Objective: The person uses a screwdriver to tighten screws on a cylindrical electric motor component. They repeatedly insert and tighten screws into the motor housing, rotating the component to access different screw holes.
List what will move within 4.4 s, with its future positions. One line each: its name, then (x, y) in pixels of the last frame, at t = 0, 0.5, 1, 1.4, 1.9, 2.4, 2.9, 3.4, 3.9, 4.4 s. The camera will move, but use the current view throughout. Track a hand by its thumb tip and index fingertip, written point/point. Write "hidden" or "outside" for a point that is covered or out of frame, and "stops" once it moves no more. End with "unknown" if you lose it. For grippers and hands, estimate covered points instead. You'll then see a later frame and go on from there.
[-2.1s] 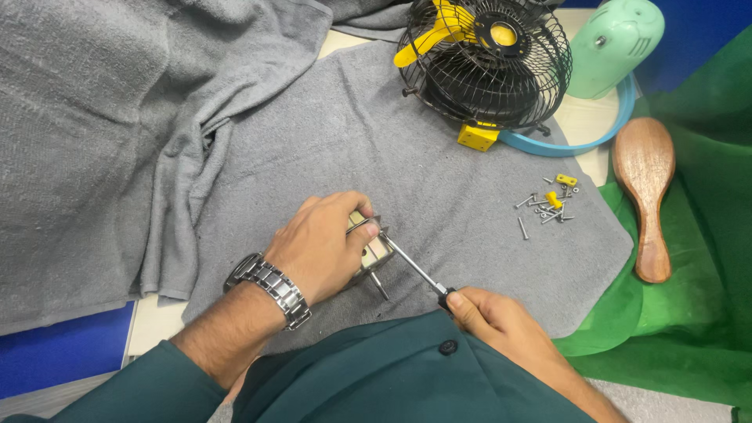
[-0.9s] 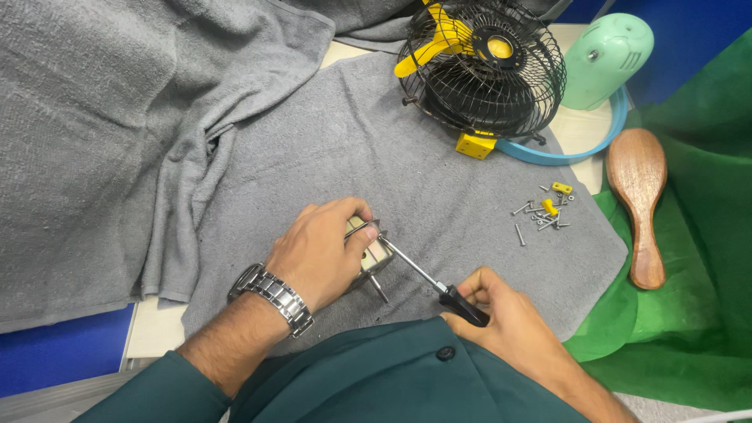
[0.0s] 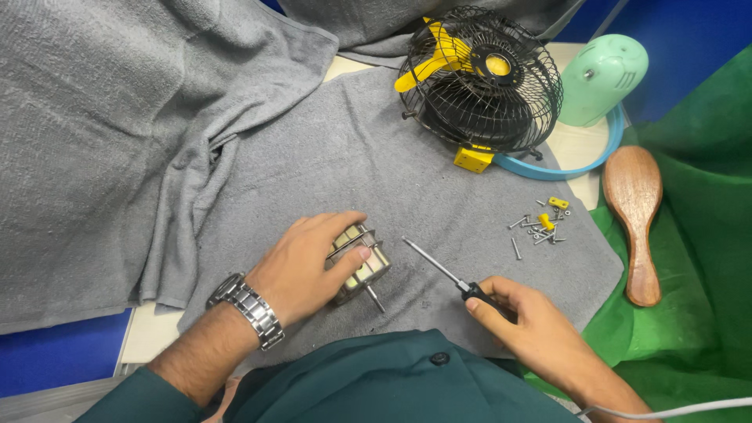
cylindrical metal electric motor: (357, 260) (350, 264) (370, 251) (377, 244) (372, 234) (379, 221) (380, 237) stops
black-handled screwdriver: (463, 286) (410, 251) (426, 220) (447, 204) (460, 219) (457, 236) (449, 239) (452, 245) stops
left hand: (367, 251)/(361, 217) (363, 264)/(347, 210) (382, 298)/(352, 207) (385, 252)/(372, 204) (373, 243)/(357, 195) (379, 260)/(365, 181) (378, 219)/(362, 206) (375, 200)/(368, 192) stops
right hand: (468, 303)/(468, 305) (392, 271)/(393, 273) (408, 245)/(400, 232) (430, 226)/(425, 218) (465, 239)/(459, 219) (458, 263)/(466, 229) (445, 249)/(447, 213) (473, 222)/(473, 206) (511, 230)/(522, 220) (517, 232)/(519, 225)

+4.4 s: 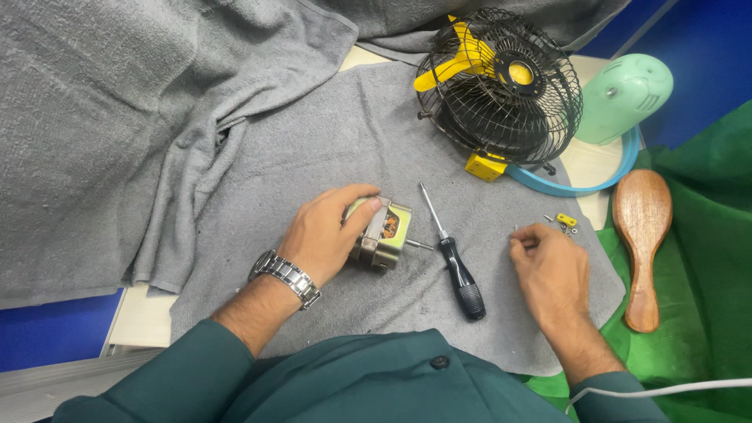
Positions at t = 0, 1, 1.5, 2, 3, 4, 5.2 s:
cylindrical metal electric motor: (378, 233) (368, 246) (370, 245) (368, 246) (373, 250) (376, 252) (393, 248)
long silver screw: (516, 233) (385, 224) (385, 224) (382, 226) (383, 233) (383, 239) (393, 241)
left hand: (375, 204)/(372, 191) (356, 233)/(357, 215) (356, 238)/(361, 220) (357, 239)/(360, 218) (364, 245)/(363, 222) (375, 254)/(372, 227) (378, 250)/(365, 225)
right hand: (514, 244)/(517, 237) (412, 234)/(402, 225) (412, 229)/(406, 222) (409, 231)/(403, 222) (409, 234)/(409, 225) (402, 242)/(410, 235) (391, 257)/(405, 223)

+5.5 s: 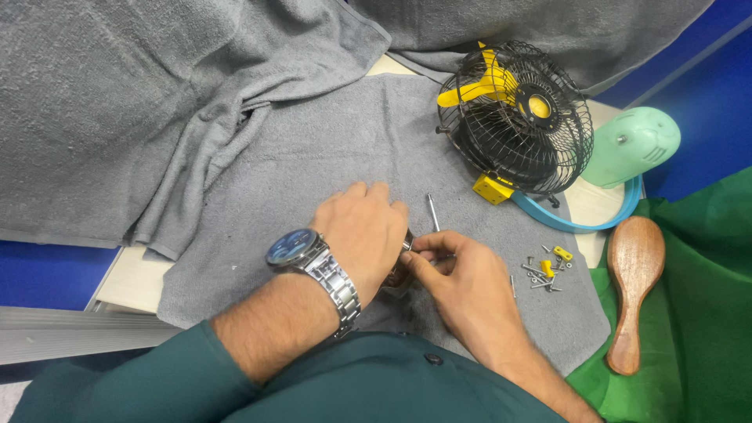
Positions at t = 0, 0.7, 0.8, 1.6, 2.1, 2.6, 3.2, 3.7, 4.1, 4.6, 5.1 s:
cylindrical metal electric motor: (399, 266) (389, 256) (390, 257) (375, 241) (372, 231) (377, 230) (384, 230) (384, 232) (385, 233) (373, 228) (374, 226)
long silver screw: (407, 246) (390, 243) (394, 243) (384, 229) (375, 221) (384, 220) (394, 214) (391, 218) (391, 220) (384, 214) (384, 212)
left hand: (388, 249)/(388, 226) (390, 246)/(410, 221) (386, 250)/(402, 226) (368, 228)/(368, 216) (361, 231)/(354, 224) (385, 247)/(364, 217) (382, 238)/(374, 224) (380, 239)/(373, 222) (381, 239)/(374, 222) (372, 232)/(363, 215) (373, 233)/(363, 215)
right hand: (408, 257)/(421, 255) (406, 269)/(390, 267) (412, 259)/(404, 258) (401, 241)/(404, 232) (385, 235)/(395, 225) (398, 235)/(401, 225) (577, 274)/(579, 273) (565, 267)/(571, 270) (551, 233)/(550, 230) (406, 227)/(403, 220) (409, 219)/(412, 219)

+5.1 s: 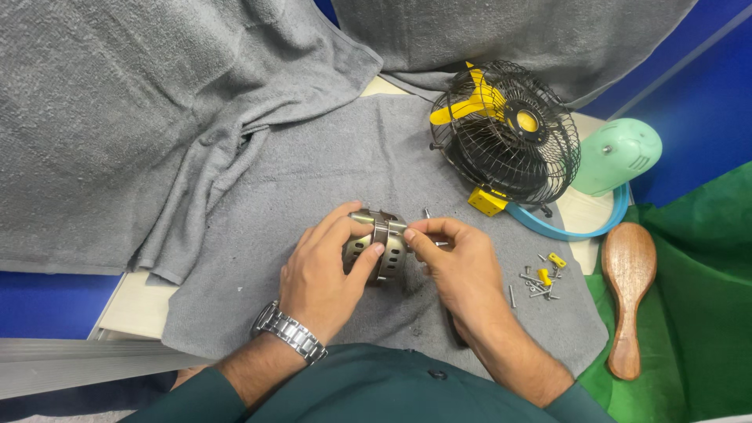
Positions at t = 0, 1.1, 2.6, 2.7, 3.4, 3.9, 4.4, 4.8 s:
right hand: (409, 235)/(411, 235) (403, 236)/(409, 236) (400, 248)/(403, 236) (403, 248)/(405, 233) (403, 231)/(406, 238) (405, 234)/(406, 236) (407, 243)/(411, 239) (403, 241)/(406, 231)

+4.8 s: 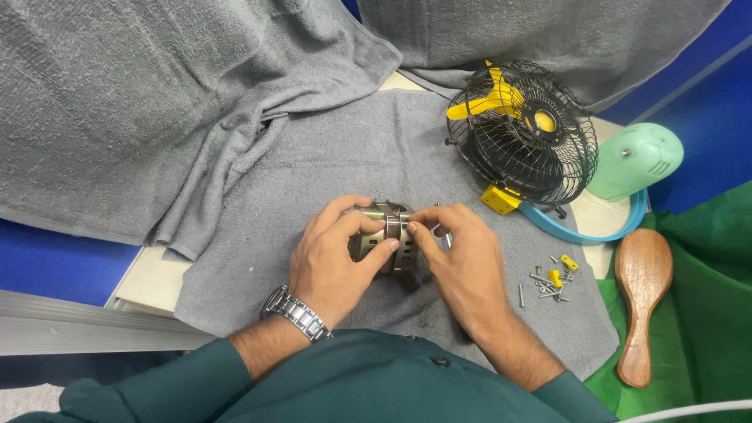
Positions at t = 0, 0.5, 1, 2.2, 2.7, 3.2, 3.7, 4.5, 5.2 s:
right hand: (414, 228)/(417, 219) (413, 232)/(416, 221) (413, 234)/(416, 216) (413, 237)/(418, 225) (420, 225)/(421, 221) (418, 218)/(417, 227) (412, 225)/(414, 222) (411, 229)/(418, 218) (428, 258)/(407, 209)

